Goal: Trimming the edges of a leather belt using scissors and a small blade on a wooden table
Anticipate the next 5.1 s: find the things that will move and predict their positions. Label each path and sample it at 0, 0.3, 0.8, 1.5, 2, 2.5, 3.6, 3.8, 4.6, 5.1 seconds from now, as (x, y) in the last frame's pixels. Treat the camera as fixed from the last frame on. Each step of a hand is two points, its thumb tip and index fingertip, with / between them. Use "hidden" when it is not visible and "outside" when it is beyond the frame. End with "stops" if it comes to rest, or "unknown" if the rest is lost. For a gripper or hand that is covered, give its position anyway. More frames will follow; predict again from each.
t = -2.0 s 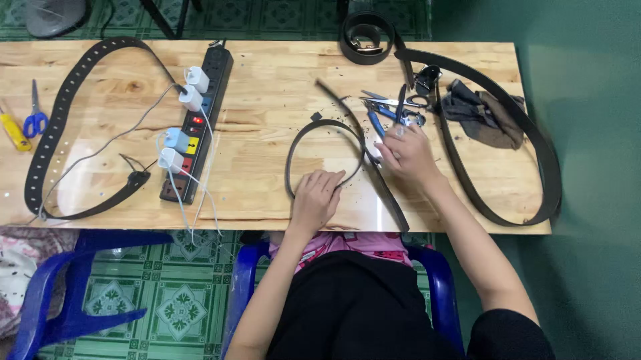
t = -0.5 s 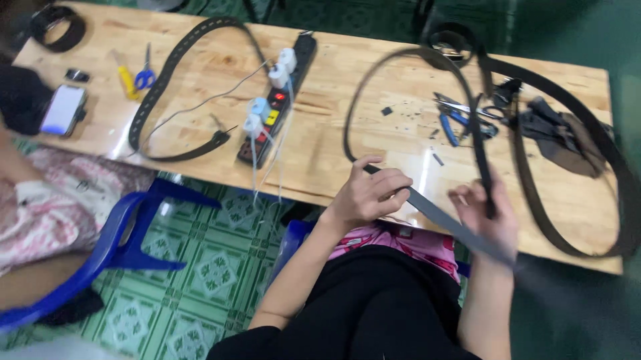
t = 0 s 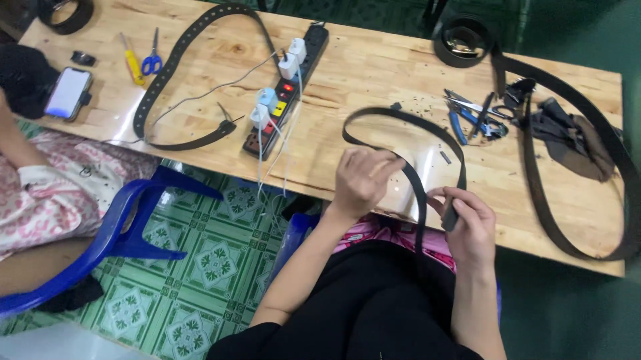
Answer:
narrow black leather belt strap: (366, 111) (416, 117) (410, 37) (397, 66) (395, 61) (402, 60) (401, 63) (404, 65) (419, 65) (429, 59)
left hand: (392, 160)/(400, 160) (400, 115)/(407, 112) (398, 90)/(408, 82) (405, 151)/(409, 137) (420, 190)/(426, 187) (435, 200)/(416, 187) (428, 184)/(420, 182) (427, 185)/(421, 182) (438, 186)/(443, 178) (446, 125)/(449, 114)
right hand: (456, 203)/(447, 186) (448, 203)/(438, 190) (455, 196)/(443, 190) (442, 198)/(433, 194) (438, 200)/(433, 192) (442, 200)/(437, 173) (429, 192)/(445, 186) (429, 195)/(448, 198) (435, 190)/(457, 193) (444, 127)/(467, 134)

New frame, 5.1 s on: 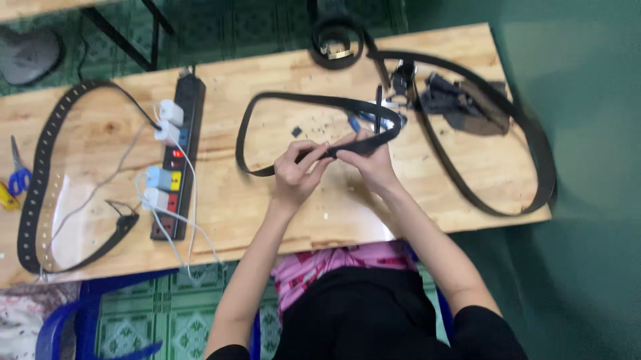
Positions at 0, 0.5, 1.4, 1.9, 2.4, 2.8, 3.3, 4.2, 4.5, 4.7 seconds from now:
narrow black leather belt strap: (285, 96) (270, 60) stops
left hand: (330, 155)/(327, 145) (335, 123)/(330, 114) (332, 127)/(331, 117) (333, 127)/(331, 118) (334, 128)/(332, 118) (332, 128)/(330, 119) (331, 128)/(329, 119) (329, 126)/(324, 116) stops
right hand: (332, 153)/(356, 152) (335, 122)/(352, 121) (335, 129)/(352, 127) (340, 129)/(353, 130) (340, 130)/(352, 133) (337, 128)/(348, 132) (333, 131)/(347, 132) (340, 130)/(334, 112) (339, 124)/(332, 117) (340, 122)/(333, 117)

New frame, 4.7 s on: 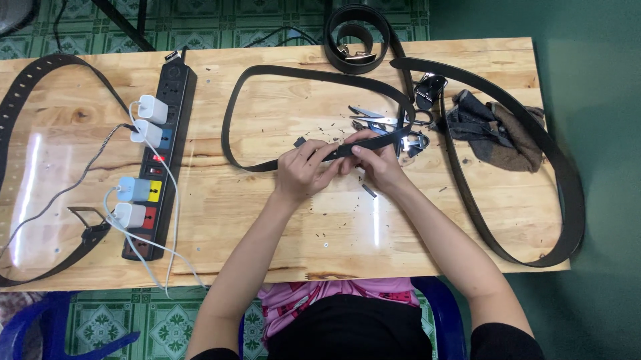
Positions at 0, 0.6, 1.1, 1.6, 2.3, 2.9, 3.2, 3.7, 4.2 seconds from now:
narrow black leather belt strap: (277, 70) (279, 70) (281, 67) (282, 68) (271, 66) (283, 65) (306, 75) (286, 72) (284, 90)
left hand: (340, 156)/(337, 145) (344, 159)/(344, 148) (342, 156)/(336, 142) (337, 150)/(331, 136) (347, 159)/(345, 153) (283, 118)/(282, 98) (281, 77)/(273, 56) (268, 90)/(264, 101) (269, 104)/(264, 110)
right hand: (353, 148)/(345, 140) (346, 155)/(343, 144) (361, 144)/(346, 140) (344, 152)/(351, 184) (409, 156)/(407, 145) (412, 180)/(410, 173) (427, 181)/(422, 177) (419, 161)/(414, 152) (416, 166)/(415, 143)

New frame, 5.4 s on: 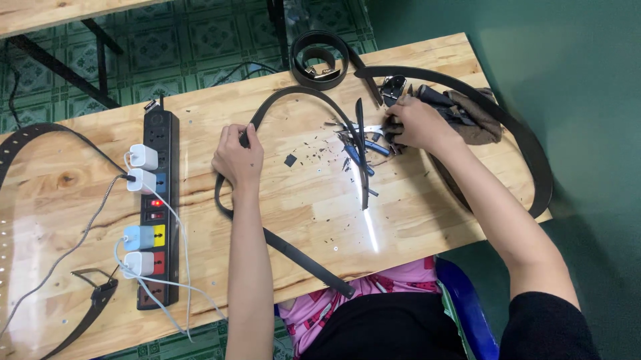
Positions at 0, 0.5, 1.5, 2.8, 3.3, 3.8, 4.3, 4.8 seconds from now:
narrow black leather belt strap: (258, 114) (258, 114) (267, 149) (253, 150) (253, 150) (253, 150) (279, 129) (286, 135)
black-handled scissors: (379, 130) (404, 111) (341, 137) (346, 142) (346, 147) (346, 145) (351, 137) (349, 135)
left hand: (250, 127)/(247, 133) (250, 127)/(246, 134) (254, 133)/(267, 130) outside/(579, 345) (381, 143)/(361, 122) (559, 318)/(532, 304) (289, 139)/(281, 119) (281, 128)/(282, 126)
right hand: (396, 140)/(391, 115) (409, 129)/(400, 115) (344, 157)/(341, 146) (345, 155)/(342, 149) (345, 159)/(342, 154) (344, 157)/(343, 152) (348, 152)/(350, 135) (346, 156)/(348, 135)

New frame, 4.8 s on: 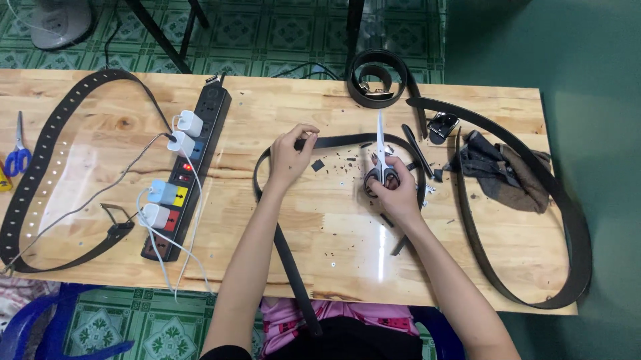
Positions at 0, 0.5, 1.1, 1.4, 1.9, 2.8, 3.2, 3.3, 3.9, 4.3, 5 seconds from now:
narrow black leather belt strap: (319, 142) (313, 141) (318, 150) (322, 156) (303, 133) (331, 82) (319, 74) (318, 73) (318, 74) (316, 77) (322, 118)
black-handled scissors: (381, 160) (414, 151) (433, 150) (450, 157) (446, 156) (424, 153) (404, 155) (401, 154) (400, 153) (396, 155) (418, 165)
left hand: (316, 134)/(318, 133) (300, 130)/(300, 127) (294, 130)/(291, 126) (302, 128)/(300, 128) (290, 228)/(265, 208) (332, 156)/(338, 148) (331, 153)/(337, 144) (332, 154)/(338, 144) (337, 166)/(337, 147) (340, 163)/(338, 144) (366, 203)/(367, 181)
right hand: (371, 180)/(380, 159) (396, 169)/(405, 155) (421, 161)/(426, 154) (430, 162)/(442, 155) (426, 158)/(439, 153) (410, 171)/(407, 159) (391, 179)/(392, 163) (390, 178)/(390, 164) (390, 174)/(389, 161) (386, 173)/(386, 160) (379, 172)/(407, 176)

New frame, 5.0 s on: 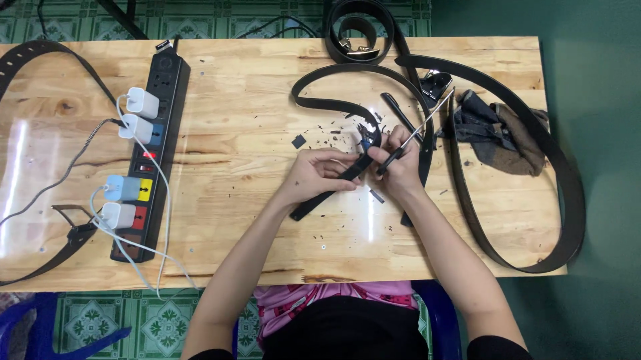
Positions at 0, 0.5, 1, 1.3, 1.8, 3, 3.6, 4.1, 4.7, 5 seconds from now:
narrow black leather belt strap: (298, 90) (292, 88) (284, 86) (272, 84) (268, 83) (284, 35) (282, 38) (280, 45) stops
black-handled scissors: (411, 138) (403, 135) (396, 146) (390, 160) (388, 149) (361, 157) (358, 148) stops
left hand: (355, 185)/(355, 160) (353, 179)/(356, 168) (352, 183)/(355, 167) (348, 177)/(344, 168) (338, 173)/(337, 169) (297, 123)/(308, 122) (295, 131)/(298, 120) (300, 138)/(296, 124) stops
right hand: (368, 148)/(399, 150) (359, 149)/(386, 153) (366, 147)/(385, 151) (351, 157)/(378, 164) (347, 160)/(372, 166) (342, 160)/(364, 146) (378, 153)/(378, 154) (375, 161)/(382, 153) stops

